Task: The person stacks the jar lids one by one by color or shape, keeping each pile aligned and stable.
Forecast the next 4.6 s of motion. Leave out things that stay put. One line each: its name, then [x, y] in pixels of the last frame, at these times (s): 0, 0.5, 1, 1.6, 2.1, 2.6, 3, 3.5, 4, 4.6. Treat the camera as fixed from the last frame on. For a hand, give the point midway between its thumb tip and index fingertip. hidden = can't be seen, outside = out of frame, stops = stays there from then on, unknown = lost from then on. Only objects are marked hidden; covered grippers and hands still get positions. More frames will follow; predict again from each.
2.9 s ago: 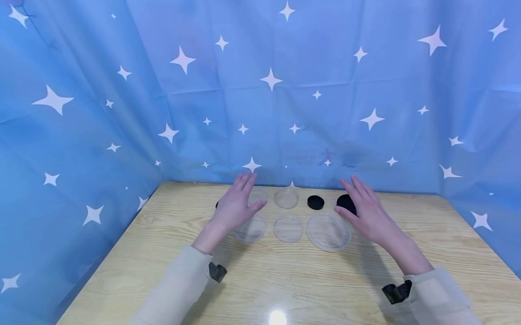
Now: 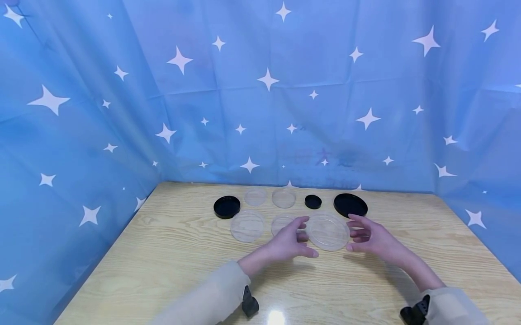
large clear plastic lid: [327, 232] [331, 233] [336, 241] [338, 243] [338, 243] [338, 243] [337, 242] [324, 240] [303, 243] [274, 261]
left hand: [320, 235] [325, 237] [325, 242] [326, 243] [327, 243] [329, 243] [327, 240] [313, 241] [290, 246] [261, 261]
right hand: [354, 231] [357, 235] [359, 242] [359, 242] [360, 243] [361, 243] [361, 241] [348, 241] [326, 244] [299, 259]

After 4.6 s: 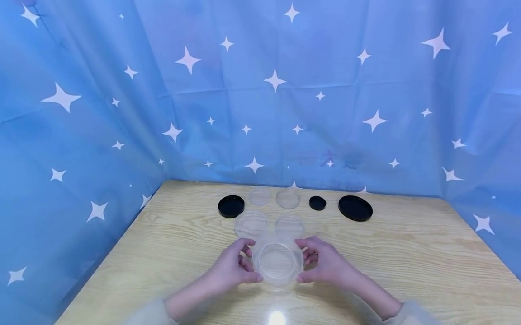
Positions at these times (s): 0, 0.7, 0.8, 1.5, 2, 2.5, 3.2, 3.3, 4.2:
large clear plastic lid: [278, 261] [267, 267] stops
left hand: [265, 261] [254, 268] [254, 268] [250, 267] [250, 266] [247, 261] [239, 224] stops
right hand: [302, 260] [293, 267] [292, 267] [288, 266] [288, 265] [290, 259] [286, 213] [283, 213] [270, 218]

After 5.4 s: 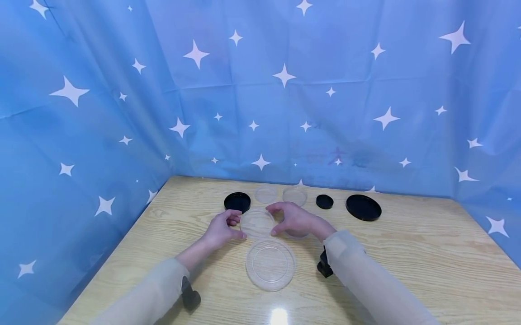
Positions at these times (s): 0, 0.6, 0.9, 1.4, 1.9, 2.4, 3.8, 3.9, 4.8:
medium-large clear plastic lid: [257, 223] [257, 223] [257, 223] [257, 224] [258, 222] [263, 233] [268, 260] stops
left hand: [250, 225] [250, 227] [250, 227] [249, 226] [250, 223] [253, 236] [259, 260] [260, 258] [285, 218]
right hand: [275, 221] [274, 221] [274, 221] [274, 222] [276, 219] [284, 230] [289, 256] [291, 252] [316, 222]

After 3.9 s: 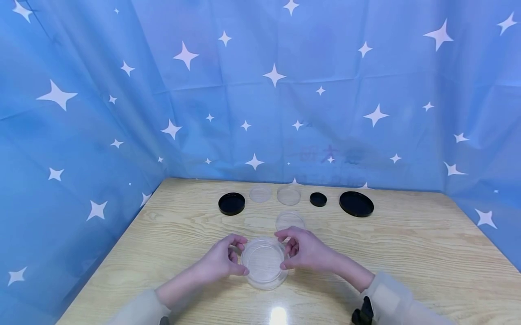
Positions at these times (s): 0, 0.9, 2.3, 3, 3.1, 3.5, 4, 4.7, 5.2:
medium clear plastic lid: [291, 223] [291, 223] [290, 224] [290, 225] [290, 224] [290, 224] [283, 220] [264, 234] [258, 246]
left hand: [254, 257] [278, 216] [286, 223] [289, 224] [289, 223] [288, 222] [280, 217] [259, 234] [254, 249]
right hand: [285, 250] [309, 220] [307, 226] [306, 225] [306, 225] [306, 224] [300, 220] [281, 235] [274, 248]

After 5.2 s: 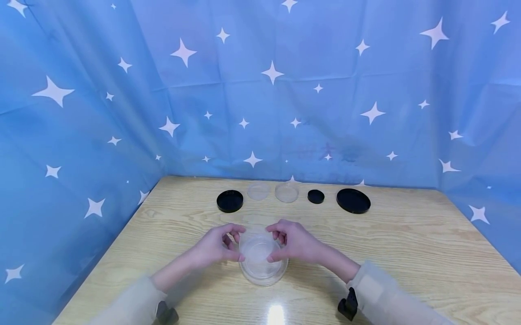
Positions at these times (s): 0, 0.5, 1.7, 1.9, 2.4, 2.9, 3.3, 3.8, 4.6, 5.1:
medium clear plastic lid: [256, 243] [259, 254] stops
left hand: [252, 245] [253, 254] [254, 254] [254, 254] [253, 252] [254, 237] [261, 220] [274, 206] [283, 200] [285, 198]
right hand: [273, 245] [274, 254] [276, 253] [276, 252] [277, 250] [281, 237] [287, 226] [302, 205] [304, 199] [302, 198]

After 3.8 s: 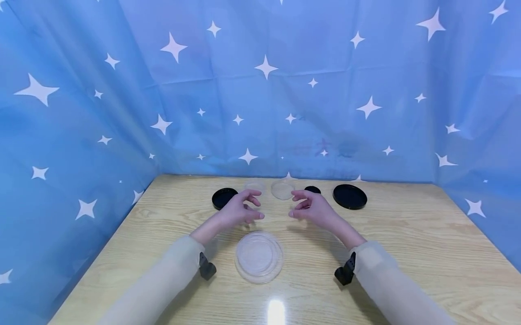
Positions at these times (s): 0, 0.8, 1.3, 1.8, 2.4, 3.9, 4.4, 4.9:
small clear yellowish lid: [283, 189] [283, 189] [283, 189] [283, 189] [282, 189] [281, 197] [278, 195] [274, 199]
left hand: [269, 204] [279, 197] [281, 196] [282, 194] [283, 190] [282, 197] [279, 195] [273, 197]
right hand: [298, 202] [300, 197] [298, 195] [297, 191] [297, 190] [295, 197] [294, 196] [291, 199]

